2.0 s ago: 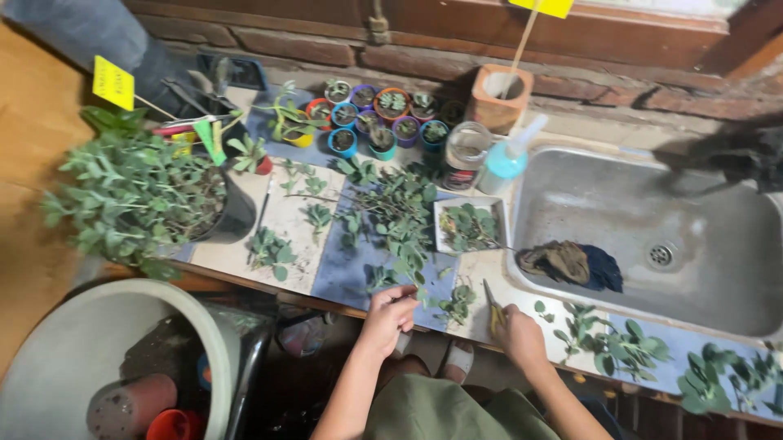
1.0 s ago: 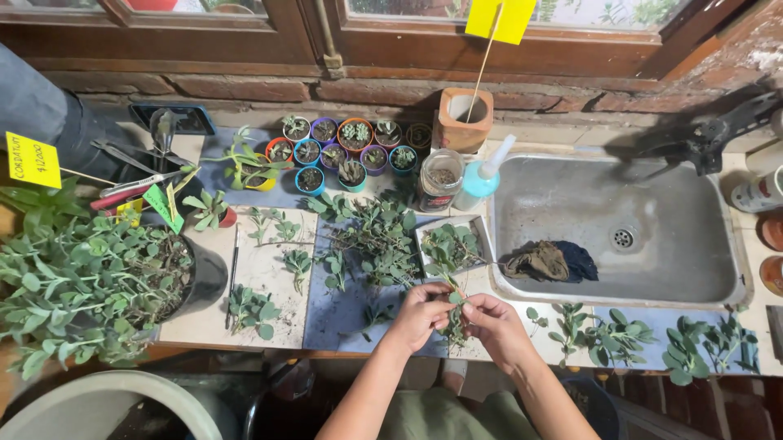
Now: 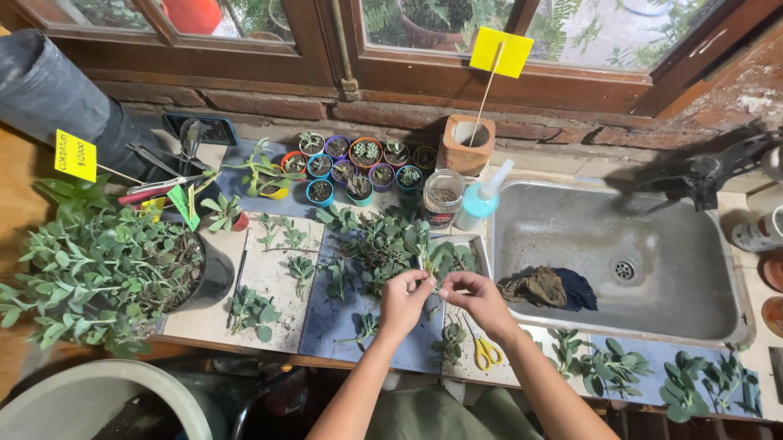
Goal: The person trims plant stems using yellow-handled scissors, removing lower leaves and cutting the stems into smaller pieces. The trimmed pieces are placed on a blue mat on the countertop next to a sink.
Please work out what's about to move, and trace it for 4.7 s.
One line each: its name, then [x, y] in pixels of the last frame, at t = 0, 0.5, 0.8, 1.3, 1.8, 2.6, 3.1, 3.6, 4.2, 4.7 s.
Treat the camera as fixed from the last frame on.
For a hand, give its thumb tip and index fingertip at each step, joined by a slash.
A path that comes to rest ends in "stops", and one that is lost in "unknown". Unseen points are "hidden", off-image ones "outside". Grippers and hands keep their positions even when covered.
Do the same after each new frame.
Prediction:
leafy cutting with short stem: [429, 258] [434, 262] [399, 258] [318, 287] [306, 332] [388, 321] [382, 317] stops
small leafy sprig: [365, 329] [365, 329] [365, 329] [365, 329] [373, 325] [408, 348] [393, 338] [382, 343] stops
left hand: [433, 281]/[430, 279] [433, 285]/[436, 286] [410, 284]/[410, 282] [331, 315]/[327, 311] [307, 361]/[308, 355] [368, 321]/[365, 321] [328, 323]/[334, 333] [331, 308]/[388, 329] [368, 335]/[391, 339] [358, 329]/[336, 348]
right hand: [438, 294]/[439, 283] [433, 292]/[439, 289] [446, 279]/[449, 276] [438, 292]/[442, 274] [366, 345]/[364, 342] [396, 361]/[395, 356] [374, 354]/[375, 343] [400, 372]/[403, 368] [439, 282]/[446, 272] [424, 360]/[434, 345]

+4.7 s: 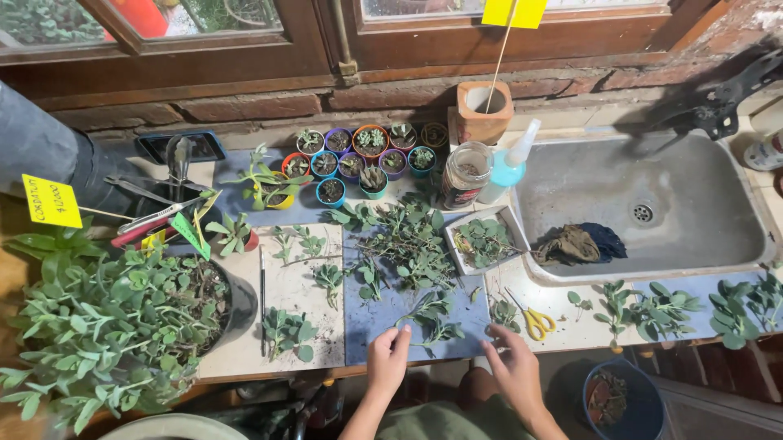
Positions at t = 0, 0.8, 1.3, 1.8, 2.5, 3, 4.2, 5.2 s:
large leafy cutting with long stem: [357, 218] [341, 216] [341, 216] [335, 192] [353, 136] [429, 127] [410, 198] [423, 203]
bare stem piece: hidden hidden hidden hidden hidden hidden [491, 342] [496, 313]
left hand: [407, 327]/[389, 352] [364, 235]/[369, 216] [359, 228]/[358, 228] [364, 211]/[368, 220] [385, 180]/[382, 197] [414, 238]/[398, 235] [425, 276]/[436, 266] [406, 256]/[406, 239]
right hand: [485, 344]/[489, 327] [515, 369]/[513, 362] [534, 375]/[531, 368] [494, 326]/[494, 311] [399, 209]/[399, 190] [421, 227]/[413, 221] [471, 292]/[450, 296] [486, 295]/[458, 299]

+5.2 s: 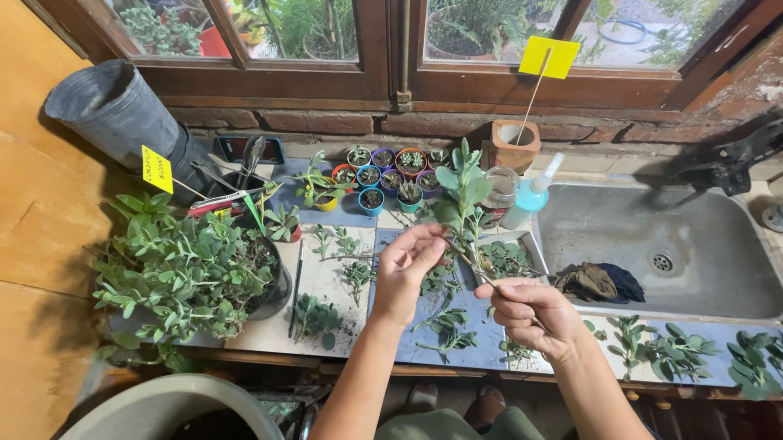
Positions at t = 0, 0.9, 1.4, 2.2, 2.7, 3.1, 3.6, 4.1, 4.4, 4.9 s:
yellow-handled scissors: [551, 339] [551, 339] [546, 344] [473, 320] [468, 309] [468, 307] [471, 309] [562, 332] [568, 346] [578, 344]
large leafy cutting with long stem: [461, 198] [411, 231] [409, 250] [430, 255] [434, 249] [436, 246] [433, 248] [426, 239] [442, 238] [506, 258]
bare stem piece: [514, 306] [474, 277] [474, 285] [476, 300] [472, 297] [471, 298] [470, 298] [469, 298] [469, 298] hidden
left hand: [442, 241]/[443, 229] [425, 259]/[423, 254] [423, 274]/[423, 270] [440, 283]/[439, 280] [444, 283]/[443, 282] [444, 283]/[441, 282] [442, 280]/[440, 281] [433, 266]/[436, 269] [451, 276]/[455, 276] [496, 300]/[500, 300]
right hand: [506, 290]/[481, 290] [541, 291]/[542, 291] [551, 353]/[558, 349] [482, 332]/[481, 320] [476, 317]/[475, 311] [479, 317]/[476, 310] [479, 319]/[479, 312] [558, 341]/[567, 336] [569, 350]/[580, 364] [518, 291]/[511, 288]

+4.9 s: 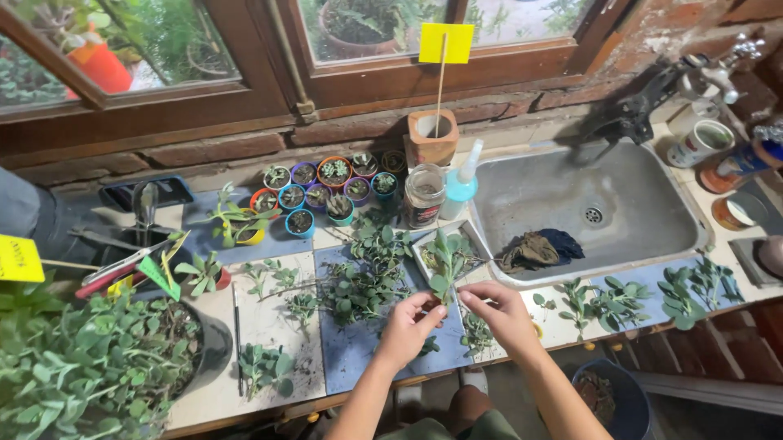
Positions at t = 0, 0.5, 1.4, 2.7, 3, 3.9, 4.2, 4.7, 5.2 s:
large leafy cutting with long stem: [445, 263] [467, 257] [539, 204] [526, 199] [493, 200] [466, 234] [464, 237] [444, 238] [400, 235]
left hand: [444, 308]/[448, 306] [455, 302]/[455, 304] [496, 253]/[496, 239] [524, 243]/[523, 243] [495, 241]/[496, 242] [470, 267]/[473, 258] [470, 263]/[474, 261] [455, 257]/[457, 257] [430, 250]/[436, 247]
right hand: [462, 296]/[456, 293] [462, 287]/[461, 285] [525, 238]/[527, 238] [529, 236]/[527, 237] [510, 238]/[506, 244] [471, 259]/[471, 256] [475, 268]/[474, 262] [468, 269]/[466, 264] [474, 255]/[481, 222]

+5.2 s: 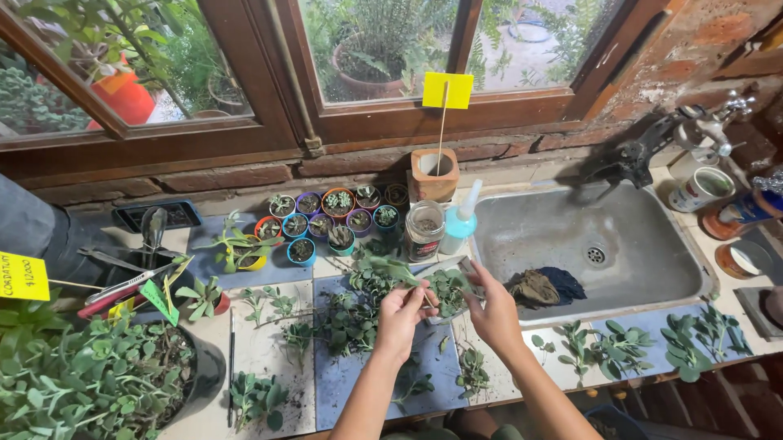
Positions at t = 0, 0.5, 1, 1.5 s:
large leafy cutting with long stem: [394, 271] [436, 274] [470, 278] [463, 273]
left hand: [423, 288]/[429, 285] [454, 301]/[461, 295] [444, 286]/[448, 280] [466, 300]/[464, 284]
right hand: [467, 296]/[474, 263] [459, 318]/[458, 306] [470, 309]/[467, 314] [469, 312]/[466, 320]

